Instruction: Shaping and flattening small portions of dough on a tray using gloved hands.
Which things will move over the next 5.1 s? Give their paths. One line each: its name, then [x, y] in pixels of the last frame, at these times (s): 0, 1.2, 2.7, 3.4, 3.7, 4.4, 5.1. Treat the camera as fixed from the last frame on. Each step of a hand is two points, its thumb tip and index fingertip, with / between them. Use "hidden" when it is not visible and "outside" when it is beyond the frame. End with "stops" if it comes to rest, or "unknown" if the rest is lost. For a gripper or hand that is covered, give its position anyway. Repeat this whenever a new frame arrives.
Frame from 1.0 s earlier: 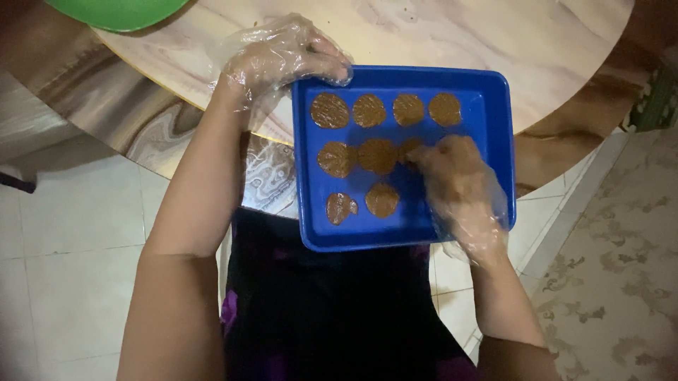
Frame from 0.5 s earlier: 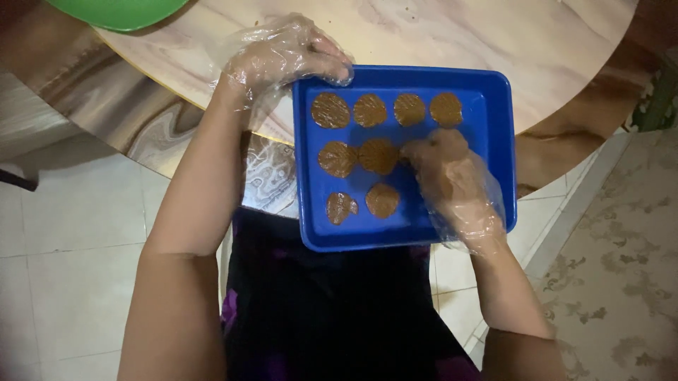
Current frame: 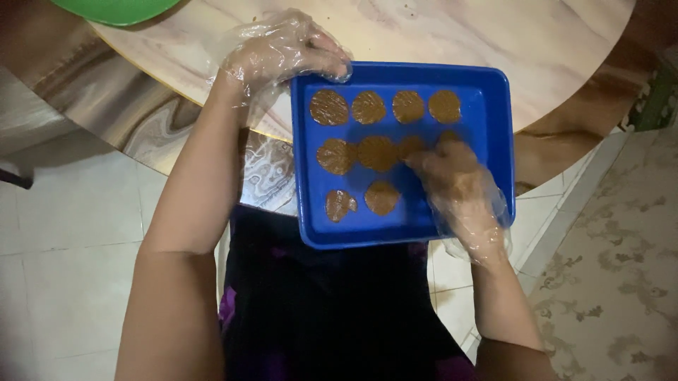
right hand: [421, 164]/[416, 162] [408, 147]/[403, 132] [454, 120]/[439, 110] [436, 137]/[436, 137] [426, 133]/[427, 139] [429, 126]/[429, 136] [424, 132]/[428, 140]

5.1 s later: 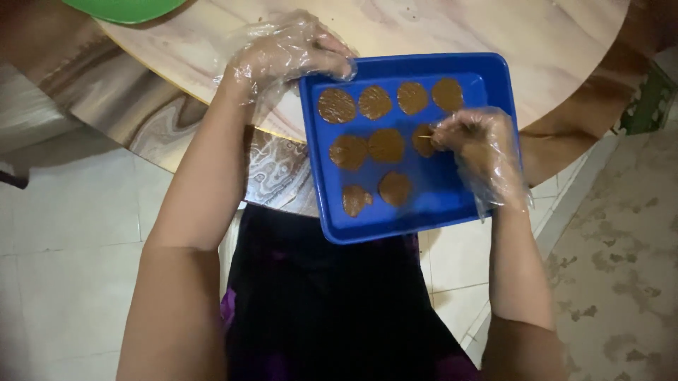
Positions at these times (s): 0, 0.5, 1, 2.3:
right hand: [430, 127]/[434, 135] [428, 130]/[434, 135] [436, 126]/[438, 140] [446, 133]/[445, 140]

